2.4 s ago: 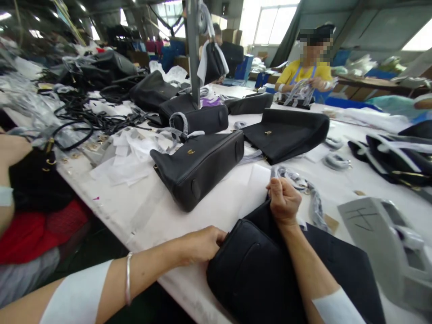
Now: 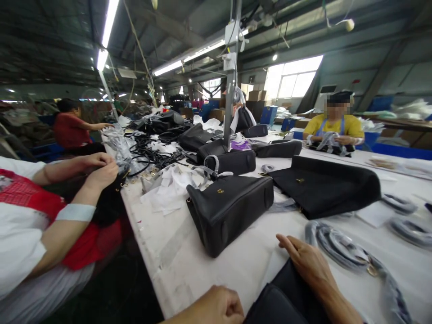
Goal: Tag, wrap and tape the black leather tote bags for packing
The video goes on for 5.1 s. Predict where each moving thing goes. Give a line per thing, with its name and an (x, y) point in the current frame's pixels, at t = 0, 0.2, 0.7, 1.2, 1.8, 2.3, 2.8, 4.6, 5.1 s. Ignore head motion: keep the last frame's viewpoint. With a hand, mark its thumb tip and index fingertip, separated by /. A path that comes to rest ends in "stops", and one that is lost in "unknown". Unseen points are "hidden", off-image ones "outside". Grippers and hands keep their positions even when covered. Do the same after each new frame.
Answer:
black leather tote bag: (287, 302) (289, 297) (292, 312) outside outside outside outside hidden hidden
left hand: outside outside outside outside outside (257, 319)/(238, 323) outside/(268, 321) outside (252, 212)/(250, 211)
right hand: (279, 236)/(279, 248) (279, 237)/(281, 250) (277, 238)/(285, 250) (272, 238)/(277, 244) (275, 234)/(276, 239) (279, 233)/(279, 236) unknown

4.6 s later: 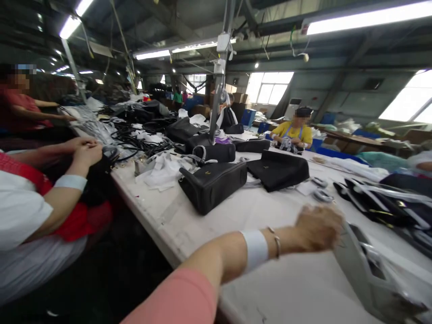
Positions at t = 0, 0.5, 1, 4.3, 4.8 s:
black leather tote bag with gold clasp: (215, 184) (213, 183) (261, 280) (255, 258) (248, 265)
brown paper tag with white strip: hidden hidden hidden outside (314, 209)
left hand: (316, 215)/(318, 202) (231, 182)/(230, 183) outside/(274, 305) (240, 199)/(237, 201) (240, 190)/(240, 188)

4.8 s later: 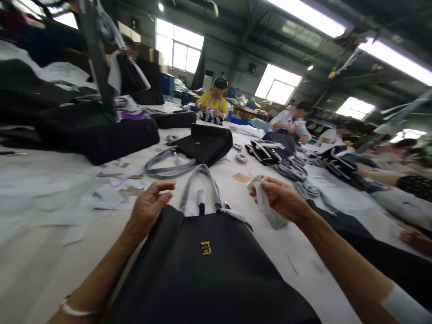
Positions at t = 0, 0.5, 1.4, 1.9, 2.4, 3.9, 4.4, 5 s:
black leather tote bag with gold clasp: (209, 270) (209, 270) (209, 270) (209, 270) (209, 270) (202, 272) (203, 276) (204, 281)
brown paper tag with white strip: (252, 184) (192, 211) (187, 221) (181, 226) (209, 227) (191, 220) (182, 230) (181, 232)
left hand: (174, 193)/(174, 186) (184, 216)/(190, 208) (202, 199)/(198, 203) (189, 199)/(185, 200) unknown
right hand: (262, 182)/(262, 185) (197, 198)/(201, 201) (191, 216)/(188, 197) (179, 219)/(182, 182) (188, 204)/(190, 209) (189, 210)/(190, 206) (196, 239)/(173, 224) (177, 250)/(175, 221)

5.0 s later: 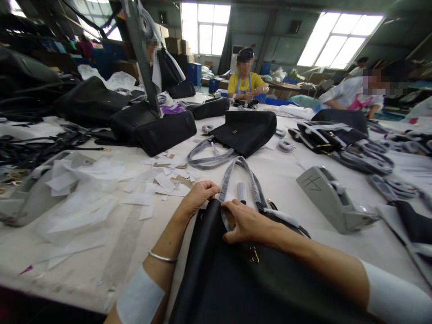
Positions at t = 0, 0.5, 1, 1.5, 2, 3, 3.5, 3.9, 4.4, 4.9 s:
black leather tote bag with gold clasp: (257, 272) (255, 270) (256, 265) (256, 265) (257, 265) (253, 288) (371, 214) (307, 303) (292, 271) (280, 248)
brown paper tag with white strip: (229, 221) (234, 203) (225, 179) (221, 184) (218, 187) hidden hidden hidden hidden hidden
left hand: (222, 187)/(218, 193) (223, 185)/(219, 188) (221, 184)/(222, 178) (218, 185)/(228, 185) (216, 181)/(213, 187) (188, 203)/(182, 201) (203, 280)/(212, 242) (222, 215)/(219, 218) (270, 204)/(274, 199) (247, 172)/(248, 176)
right hand: (228, 238)/(221, 210) (244, 201)/(235, 187) (224, 180)/(225, 180) (216, 184)/(223, 185) (219, 190)/(221, 191) outside outside/(399, 228) unknown

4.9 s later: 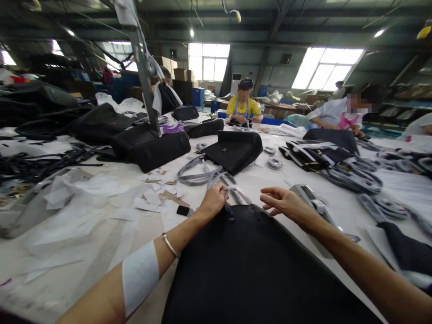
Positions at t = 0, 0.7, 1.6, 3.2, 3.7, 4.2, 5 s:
black leather tote bag with gold clasp: (253, 270) (247, 272) (252, 271) (253, 281) hidden hidden hidden
right hand: (259, 198)/(259, 196) (243, 175)/(238, 174) (232, 183)/(233, 182) (250, 179)/(250, 184) unknown

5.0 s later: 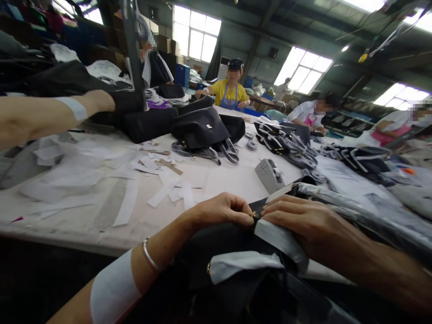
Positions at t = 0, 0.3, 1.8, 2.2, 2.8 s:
black leather tote bag with gold clasp: (250, 265) (254, 264) (246, 245) (246, 237) (236, 213)
left hand: (258, 226)/(251, 224) (245, 233)/(240, 230) (257, 231)/(248, 224) (245, 218)/(232, 218) (203, 171)/(207, 186)
right hand: (276, 224)/(263, 232) (292, 237)/(275, 235) (267, 203)/(255, 207) (262, 185)/(253, 189) (224, 151)/(219, 156)

